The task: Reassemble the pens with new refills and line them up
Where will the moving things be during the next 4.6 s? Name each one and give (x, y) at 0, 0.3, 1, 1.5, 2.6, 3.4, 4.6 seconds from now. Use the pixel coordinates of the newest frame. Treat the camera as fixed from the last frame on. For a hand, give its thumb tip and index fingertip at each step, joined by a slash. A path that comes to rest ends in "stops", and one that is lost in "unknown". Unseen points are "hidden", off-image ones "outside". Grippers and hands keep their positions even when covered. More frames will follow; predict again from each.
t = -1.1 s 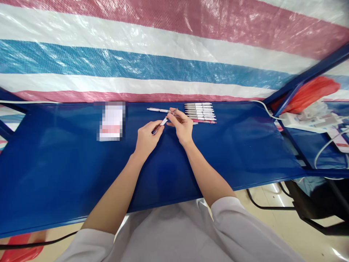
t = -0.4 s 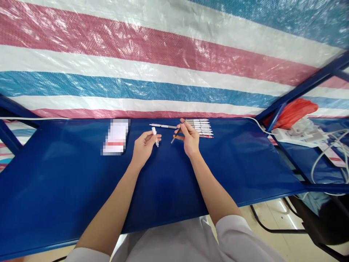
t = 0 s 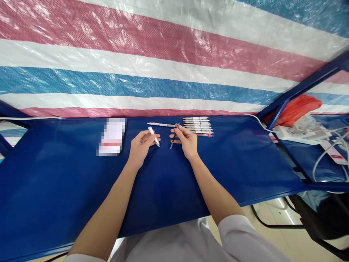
white pen barrel: (154, 136) (154, 135) (154, 137) (154, 137) (160, 142) (153, 137) (151, 137)
left hand: (157, 134)/(155, 132) (158, 135)/(155, 132) (158, 137)/(154, 133) (158, 138)/(153, 134) (161, 142)/(161, 141) (155, 136)/(152, 131) (155, 135)/(151, 130)
right hand: (177, 129)/(175, 125) (177, 128)/(176, 124) (176, 130)/(175, 126) (175, 130)/(175, 127) (173, 131)/(173, 128) (174, 130)/(173, 127) (173, 135)/(170, 134)

